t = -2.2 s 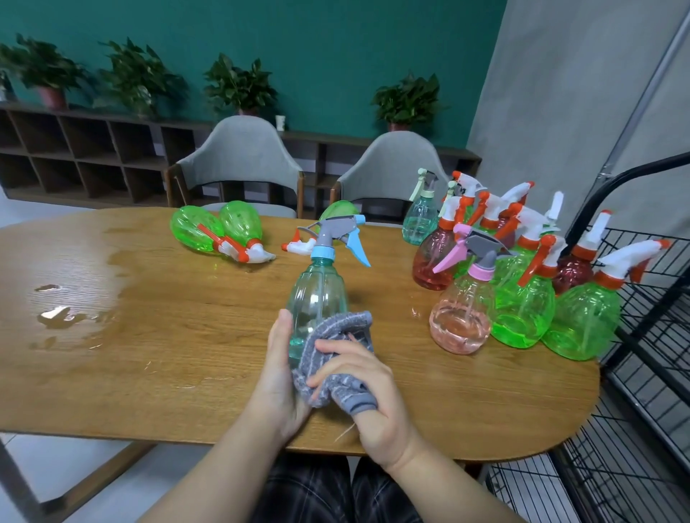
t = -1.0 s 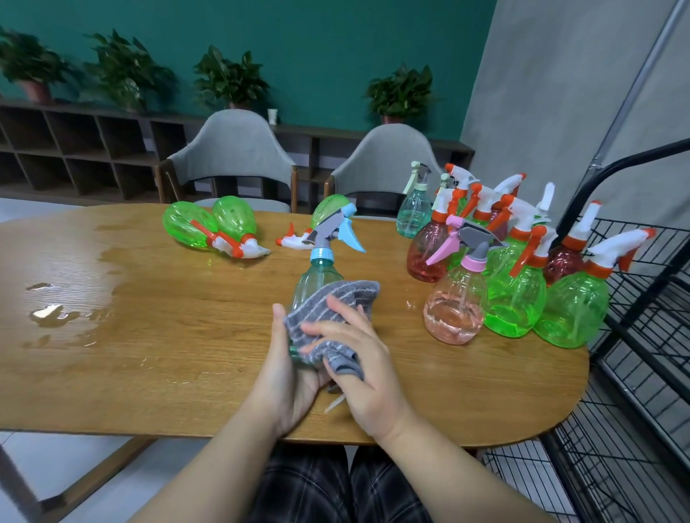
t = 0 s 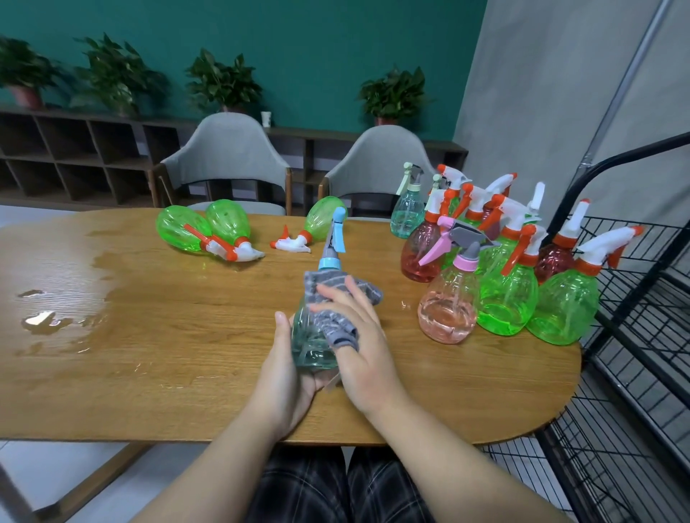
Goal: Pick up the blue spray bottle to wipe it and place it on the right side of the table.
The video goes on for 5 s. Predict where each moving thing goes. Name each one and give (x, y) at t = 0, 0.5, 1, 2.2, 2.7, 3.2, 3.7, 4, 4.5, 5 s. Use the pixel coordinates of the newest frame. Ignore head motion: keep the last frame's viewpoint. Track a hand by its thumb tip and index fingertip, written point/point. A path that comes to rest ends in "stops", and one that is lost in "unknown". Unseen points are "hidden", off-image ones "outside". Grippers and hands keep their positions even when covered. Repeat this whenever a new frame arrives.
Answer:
gray striped cloth: (339, 304) (375, 342) (336, 286) (348, 273) (330, 313) (386, 305) (335, 299) (327, 316) (385, 301) (337, 298)
left hand: (282, 313)/(330, 311) (300, 308)/(320, 305) (299, 316)/(329, 307) (295, 309)/(329, 312) (289, 310)/(332, 312) (310, 315)/(318, 318) (299, 320)/(326, 310) (291, 312)/(329, 309) (297, 313)/(326, 307) (302, 315)/(330, 309)
right hand: (331, 330)/(304, 305) (392, 302)/(376, 310) (333, 301)/(314, 267) (330, 278)/(327, 251) (327, 350)/(297, 330) (385, 289)/(380, 291) (329, 310)/(314, 278) (326, 350)/(300, 328) (401, 278)/(378, 274) (329, 314)/(306, 287)

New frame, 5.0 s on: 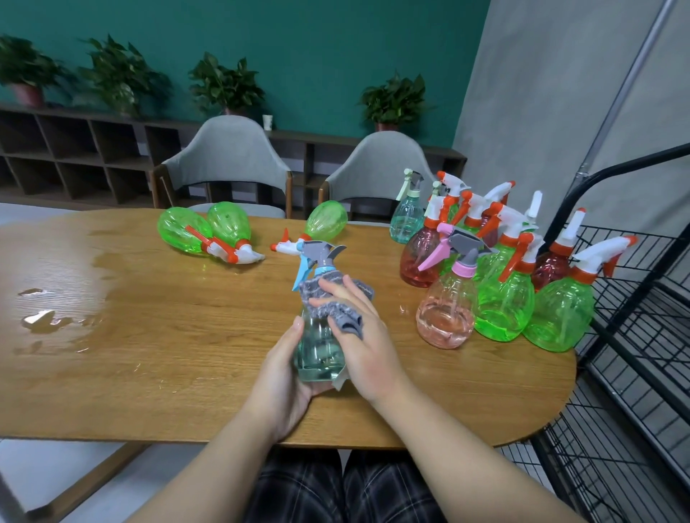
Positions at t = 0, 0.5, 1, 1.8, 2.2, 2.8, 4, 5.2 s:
blue translucent spray bottle with blue trigger: (320, 319) (309, 308) (324, 313) (313, 309) (314, 313) (317, 321) (332, 315) (289, 310)
gray striped cloth: (337, 302) (332, 342) (386, 300) (331, 329) (381, 360) (333, 295) (359, 278) (309, 378)
left hand: (302, 318)/(330, 312) (309, 310)/(322, 319) (311, 312)/(330, 318) (287, 313)/(328, 310) (298, 314)/(329, 321) (297, 318)/(333, 317) (306, 313)/(326, 318) (269, 306)/(320, 324)
right hand: (329, 317)/(307, 290) (330, 366)/(310, 369) (384, 280)/(369, 281) (330, 358)/(304, 336) (390, 320)/(379, 325) (329, 317)/(311, 279) (354, 273)/(343, 262) (302, 418)/(280, 363)

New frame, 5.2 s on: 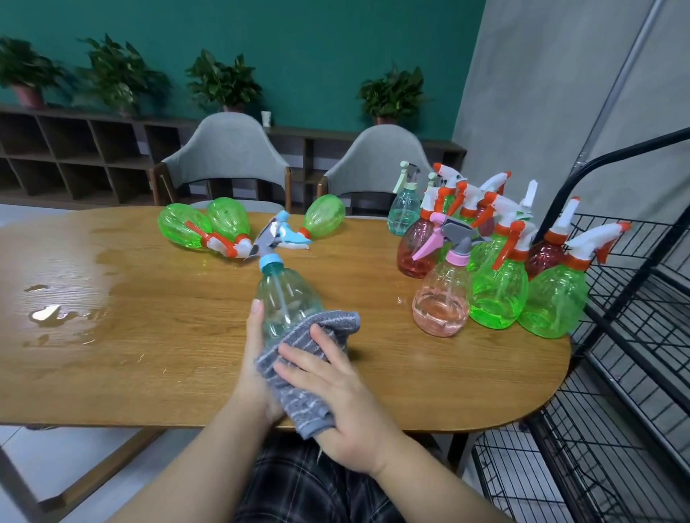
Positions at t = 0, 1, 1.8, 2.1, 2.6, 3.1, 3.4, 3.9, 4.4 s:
blue translucent spray bottle with blue trigger: (286, 300) (293, 303) (321, 312) (334, 326) (341, 324) (341, 323) (335, 319) (324, 308) (370, 252)
gray striped cloth: (305, 364) (355, 367) (344, 212) (306, 252) (310, 239) (358, 231) (378, 275) (374, 296) (343, 256)
left hand: (265, 295)/(317, 313) (330, 329)/(296, 298) (336, 331)/(321, 303) (348, 346)/(331, 316) (359, 347)/(334, 306) (349, 343)/(334, 309) (342, 334)/(331, 309) (311, 303)/(332, 306) (285, 305)/(300, 299)
right hand: (299, 403)/(277, 350) (361, 319)/(332, 331) (323, 226)/(338, 175) (274, 280)/(294, 246) (291, 233)/(331, 239) (345, 202)/(365, 231) (350, 202)/(363, 244) (357, 241)/(342, 266) (354, 219)/(345, 246)

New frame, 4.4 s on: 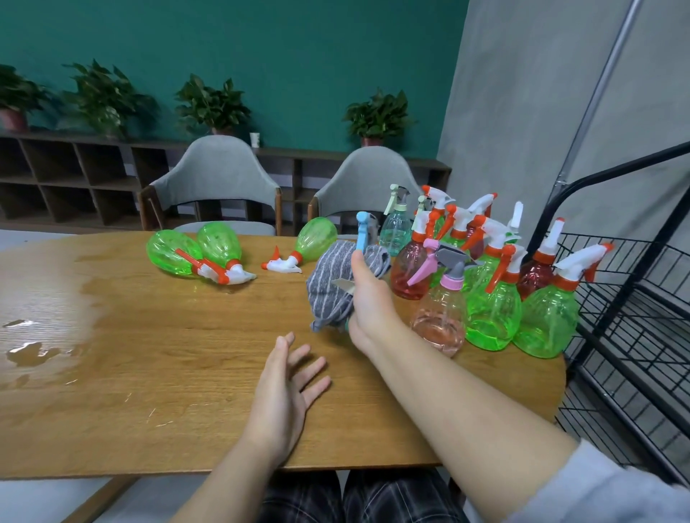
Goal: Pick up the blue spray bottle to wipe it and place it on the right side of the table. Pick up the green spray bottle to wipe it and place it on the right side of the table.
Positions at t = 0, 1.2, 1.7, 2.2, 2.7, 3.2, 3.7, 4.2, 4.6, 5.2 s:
blue translucent spray bottle with blue trigger: (364, 278) (419, 286) stops
gray striped cloth: (337, 283) (363, 296) (325, 279) (316, 273) (321, 274) (329, 281) (343, 291) (344, 353) (353, 357) (393, 285)
green spray bottle with white and orange head: (222, 248) (222, 248) (222, 248) (222, 248) (222, 241) (251, 209) (277, 244) (318, 288) (329, 288) (328, 305)
left hand: (280, 335)/(295, 327) (289, 326)/(313, 338) (275, 281)/(279, 280) (249, 281)/(240, 257) (244, 270)/(248, 265) (273, 215)/(281, 210) (232, 179)/(255, 187) (241, 197)/(271, 235) (353, 306)/(319, 291) (347, 330)/(319, 299)
right hand: (348, 247)/(339, 272) (363, 268)/(367, 282) (322, 269)/(318, 270) (315, 262)/(310, 263) (318, 265)/(314, 266) (326, 265)/(321, 268) (349, 263)/(329, 280) (359, 282)/(328, 311) (370, 290)/(326, 316) (386, 272)/(379, 274)

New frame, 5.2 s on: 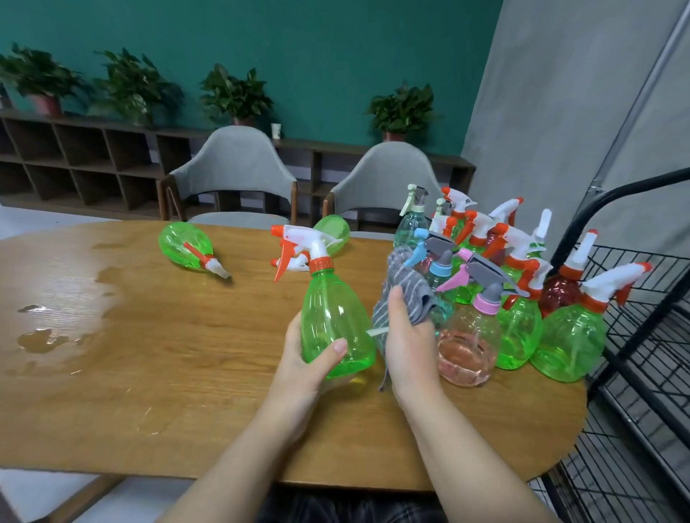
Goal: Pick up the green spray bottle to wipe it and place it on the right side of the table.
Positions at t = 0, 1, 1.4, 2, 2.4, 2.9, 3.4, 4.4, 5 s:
gray striped cloth: (401, 297) (340, 359) (394, 296) (335, 328) (354, 357) (380, 289) (352, 323) (391, 298) (338, 333)
green spray bottle with white and orange head: (332, 313) (314, 321) (329, 325) (323, 328) (319, 323) (344, 330) (339, 335) (336, 327) (325, 329)
left hand: (350, 342)/(324, 305) (284, 323)/(323, 316) (320, 341)/(326, 332) (295, 333)/(336, 326) (310, 329)/(322, 326) (332, 346)/(342, 342) (329, 352)/(342, 336) (322, 332)/(333, 328) (288, 332)/(334, 326)
right hand: (395, 283)/(388, 284) (341, 374)/(317, 378) (399, 271)/(380, 273) (340, 360)/(307, 329) (358, 359)/(335, 364) (363, 281)/(352, 296) (354, 349)/(327, 322) (390, 281)/(372, 282) (341, 365)/(311, 339)

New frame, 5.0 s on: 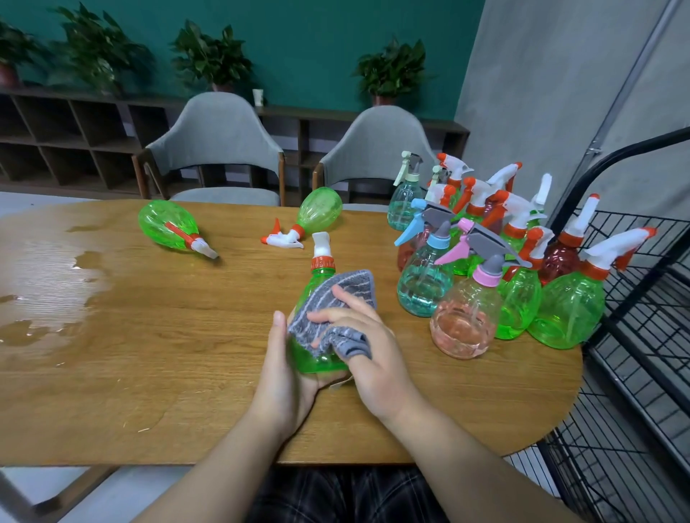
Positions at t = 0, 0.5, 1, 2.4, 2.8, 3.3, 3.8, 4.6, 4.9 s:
gray striped cloth: (334, 313) (385, 339) (331, 283) (350, 266) (322, 302) (374, 339) (325, 285) (379, 342) (375, 275)
green spray bottle with white and orange head: (320, 308) (311, 306) (319, 311) (323, 306) (315, 313) (308, 309) (319, 310) (303, 309) (325, 311)
left hand: (282, 313)/(329, 305) (298, 307)/(326, 306) (303, 314)/(324, 299) (306, 313)/(314, 293) (296, 314)/(321, 298) (301, 311)/(317, 310) (295, 309)/(316, 298) (294, 314)/(318, 305) (305, 315)/(332, 307)
right hand: (339, 345)/(306, 320) (390, 305)/(377, 315) (324, 295)/(310, 260) (333, 277)/(323, 271) (328, 320)/(300, 295) (384, 315)/(378, 329) (315, 296)/(304, 268) (383, 308)/(373, 322) (370, 260)/(351, 260)

